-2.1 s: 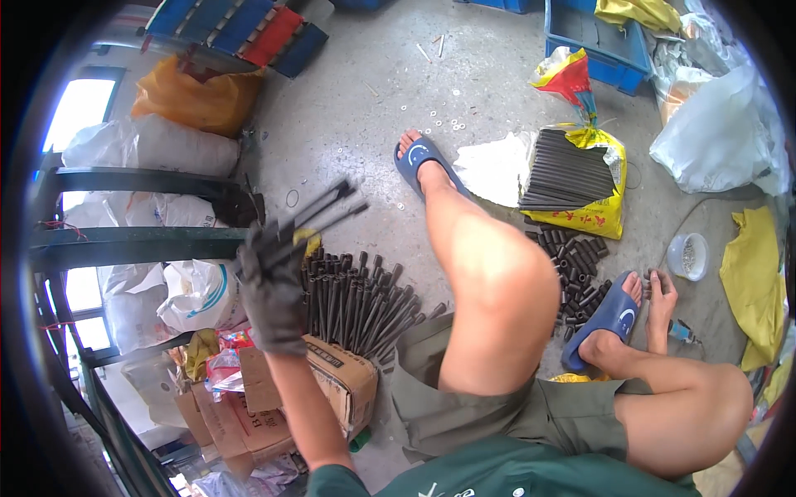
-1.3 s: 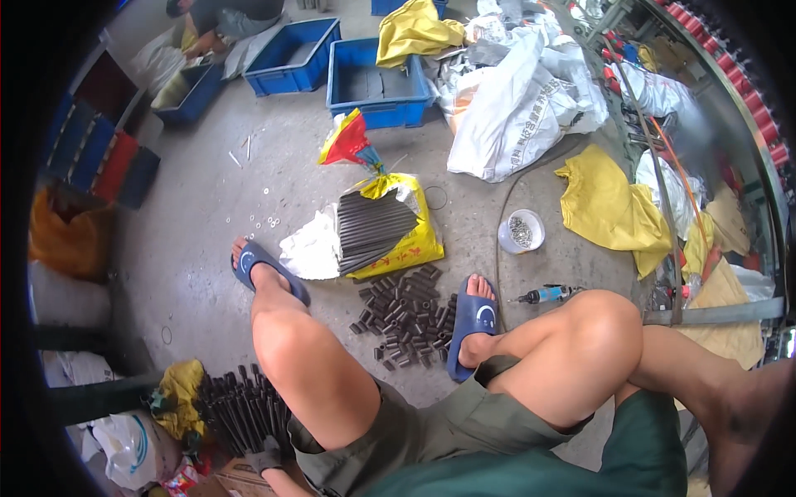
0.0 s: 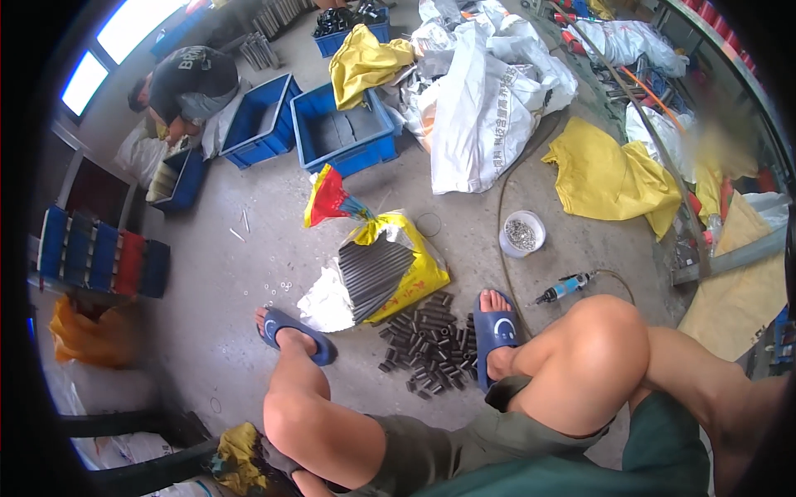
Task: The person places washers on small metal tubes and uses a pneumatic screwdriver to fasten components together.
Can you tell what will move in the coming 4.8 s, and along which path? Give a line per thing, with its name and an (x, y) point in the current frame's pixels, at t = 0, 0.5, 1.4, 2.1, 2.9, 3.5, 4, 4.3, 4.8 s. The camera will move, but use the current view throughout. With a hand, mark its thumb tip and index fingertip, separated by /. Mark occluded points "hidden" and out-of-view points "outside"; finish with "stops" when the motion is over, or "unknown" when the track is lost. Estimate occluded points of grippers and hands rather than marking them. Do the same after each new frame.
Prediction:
bundle of black metal tubes: hidden hidden hidden hidden hidden (375, 309) (372, 309) (353, 315) (352, 316)
left hand: (311, 390)/(308, 386) (257, 383)/(251, 375) (188, 395)/(181, 377) (315, 395)/(309, 383) (333, 287)/(316, 267) (360, 329)/(352, 320) (350, 328)/(343, 324) (326, 327)/(321, 327) (321, 328)/(319, 323)
right hand: (515, 377)/(528, 387) (506, 390)/(507, 367) (514, 397)/(505, 383) (503, 400)/(491, 386) (486, 391)/(480, 380) (487, 287)/(486, 289) (471, 306)/(472, 304) (467, 312)/(467, 312) (473, 292)/(460, 298)

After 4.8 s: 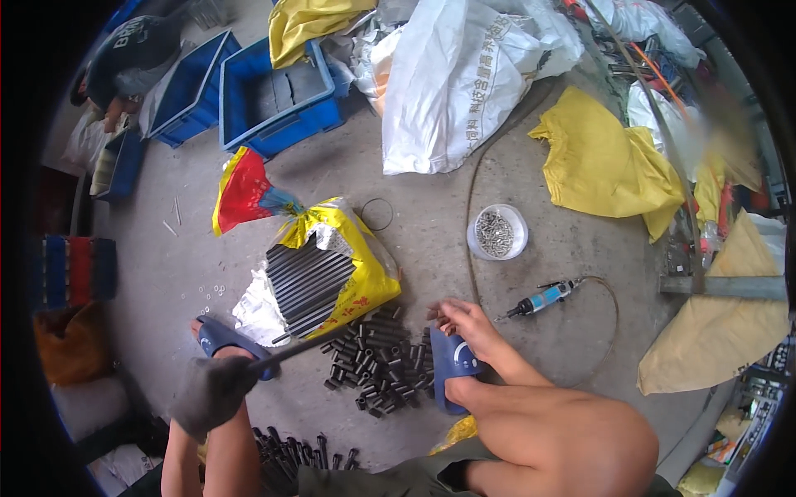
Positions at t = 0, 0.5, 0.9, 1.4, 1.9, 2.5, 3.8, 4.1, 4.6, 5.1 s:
bundle of black metal tubes: (289, 353) (422, 281) (460, 255) (465, 232) (463, 232) (432, 231) (459, 266) (461, 267) (454, 266) (449, 267)
pair of short black sleeves: hidden hidden hidden hidden (438, 300) (434, 298) (476, 249) (482, 253) (482, 243) (458, 258)
left hand: (252, 371)/(251, 364) (419, 287)/(413, 280) (466, 254)/(455, 252) (464, 238)/(467, 229) (463, 244)/(468, 232) (443, 240)/(448, 227) (460, 275)/(467, 257) (465, 279)/(471, 259) (459, 275)/(464, 251) (457, 275)/(464, 255)
right hand: (444, 304)/(428, 308) (470, 288)/(468, 285) (422, 331)/(429, 327) (412, 314)/(408, 313) (437, 311)/(435, 297) (430, 308)/(432, 294) (469, 267)/(465, 247) (473, 271)/(469, 248) (468, 261)/(469, 242) (458, 269)/(451, 250)

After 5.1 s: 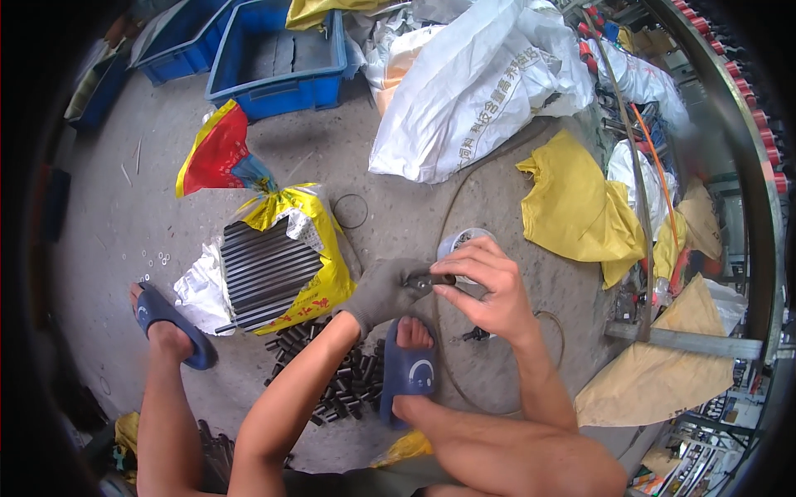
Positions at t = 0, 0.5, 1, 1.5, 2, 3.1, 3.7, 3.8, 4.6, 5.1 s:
bundle of black metal tubes: (417, 282) (414, 271) (409, 252) (420, 264) (422, 279) (407, 265) (422, 280) (426, 281) (397, 284) (401, 287)
clear plastic tub of screws and washers: (468, 241) (468, 241) (468, 241) (468, 241) (468, 241) (468, 241) (463, 257) (463, 258) (466, 252) (466, 252)
pair of short black sleeves: (444, 278) (437, 269) (429, 243) (440, 259) (449, 279) (413, 262) (426, 277) (431, 278) (400, 280) (404, 284)
short black sleeve: hidden hidden hidden (368, 336) (432, 280) (408, 275) (419, 286) (423, 288) (392, 291) (396, 294)
left hand: (425, 292)/(435, 273) (422, 282)/(428, 270) (411, 265)/(424, 253) (413, 275)/(431, 261) (419, 289)/(426, 276) (429, 287)/(428, 234) (447, 280)/(433, 272) (449, 276)/(430, 278) (425, 276)/(412, 270) (429, 285)/(417, 274)
right hand: (440, 290)/(440, 269) (439, 280)/(447, 266) (378, 345)/(380, 342) (373, 339)/(375, 329) (439, 288)/(439, 273) (414, 273)/(415, 248) (476, 264)/(479, 284) (497, 260)/(486, 286) (460, 260)/(460, 252) (471, 254)/(470, 248)

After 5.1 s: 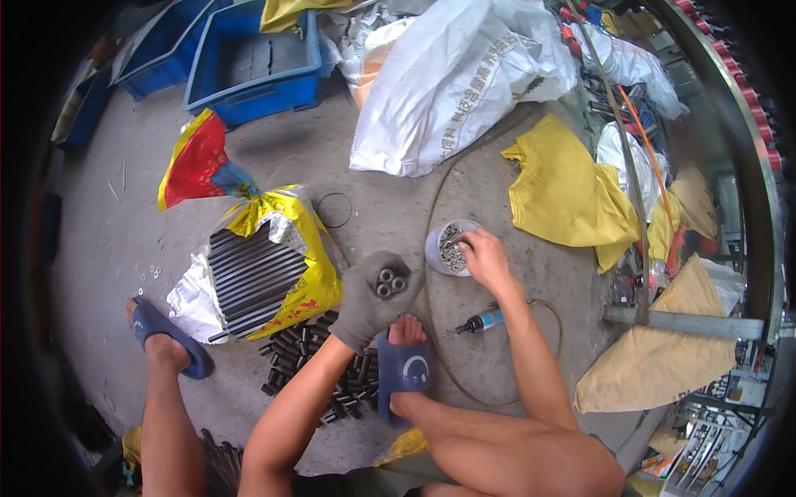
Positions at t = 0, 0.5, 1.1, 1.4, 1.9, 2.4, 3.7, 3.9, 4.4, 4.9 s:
bundle of black metal tubes: (389, 283) (388, 282) (422, 276) (424, 274) (423, 270) (410, 264) (388, 268) (376, 278) (400, 283) (410, 283)
blue pneumatic screwdriver: (484, 321) (484, 321) (484, 321) (484, 321) (484, 321) (484, 321) (497, 316) (497, 316) (519, 302) (536, 272)
pair of short black sleeves: (392, 280) (390, 277) (427, 272) (427, 270) (426, 265) (413, 260) (393, 263) (378, 274) (403, 279) hidden
short black sleeve: (384, 291) (382, 288) (418, 283) (421, 282) (417, 277) (406, 271) (384, 276) (371, 287) (396, 290) hidden
small silver screws with washers: (458, 241) (450, 250) (434, 267) (427, 257) (432, 262) (440, 263) hidden hidden hidden hidden
left hand: (417, 279)/(405, 269) (414, 275)/(403, 268) (443, 282)/(430, 268) (441, 279)/(433, 262) (439, 275)/(430, 254) (433, 269)/(421, 253) (419, 267)/(398, 245) (409, 262)/(393, 258) (427, 272)/(419, 262) (434, 279)/(426, 265)
right hand: (461, 245)/(460, 239) (446, 255)/(446, 249) (435, 270)/(429, 265) (429, 262)/(430, 252) (438, 265)/(437, 255) (443, 270)/(441, 259) (499, 309)/(498, 312) (487, 304)/(491, 311) (530, 284)/(516, 271) (499, 258)/(502, 209)

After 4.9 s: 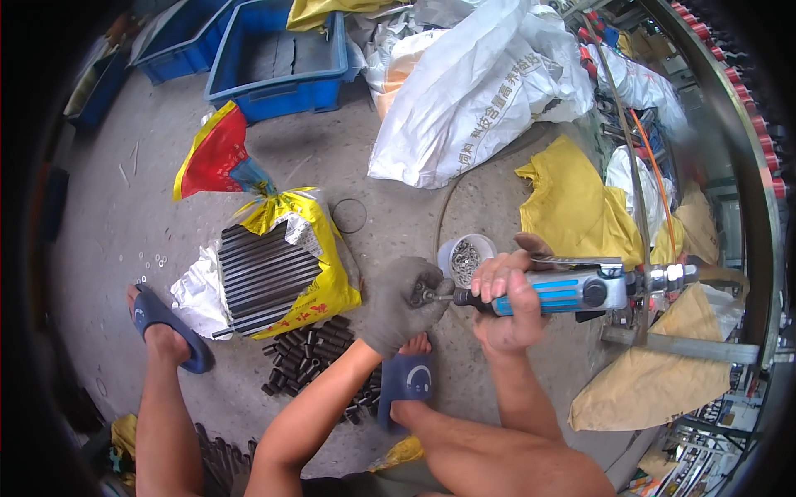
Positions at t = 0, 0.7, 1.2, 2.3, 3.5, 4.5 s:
bundle of black metal tubes: (420, 294) (434, 284) (433, 285) (436, 293) hidden (103, 425)
blue pneumatic screwdriver: (550, 292) (541, 292) (534, 285) (531, 282) (508, 307) (495, 319)
left hand: (444, 293)/(438, 278) (460, 289)/(446, 277) (462, 289)/(445, 279) (459, 301)/(449, 287) (458, 283)/(463, 264) (118, 414)/(120, 429)
right hand: (515, 277)/(520, 230) (491, 275)/(501, 252) (485, 272)/(494, 248) (474, 269)/(489, 237) (456, 303)/(475, 286) (503, 355)/(497, 360)

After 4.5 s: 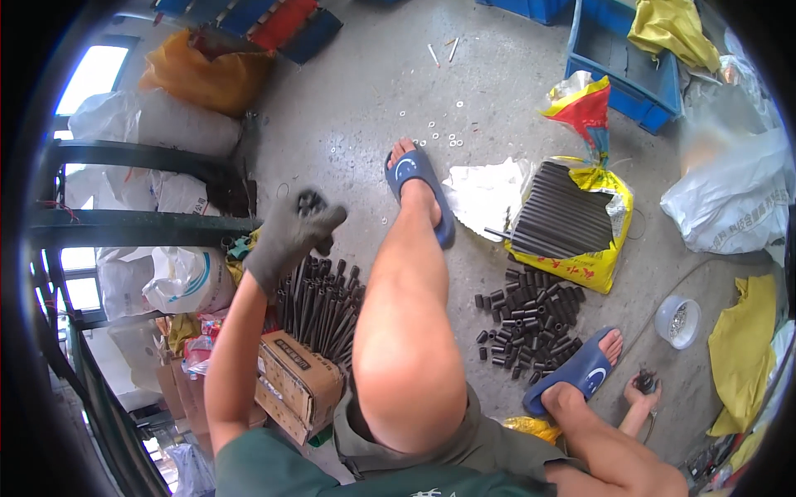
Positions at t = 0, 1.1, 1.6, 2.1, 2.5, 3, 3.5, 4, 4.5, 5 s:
bundle of black metal tubes: hidden hidden hidden hidden (526, 234) (525, 230) (537, 234) (611, 222) (641, 257) (657, 281)
left hand: (345, 210)/(328, 222) (332, 177)/(303, 150) (483, 255)/(478, 235) (500, 231)/(495, 192) (510, 246)/(503, 229) (500, 240)/(490, 224) (539, 236)/(519, 239) (603, 217)/(593, 211) (657, 307)/(650, 296) (664, 296)/(656, 286)
right hand: (627, 415)/(620, 415) (621, 435)/(600, 438) (641, 378)/(616, 379) (644, 376)/(616, 378) (644, 378)/(617, 379) (644, 376)/(616, 378) (645, 376)/(617, 378) (641, 374)/(638, 393) (553, 307)/(557, 305) (539, 294)/(539, 296)

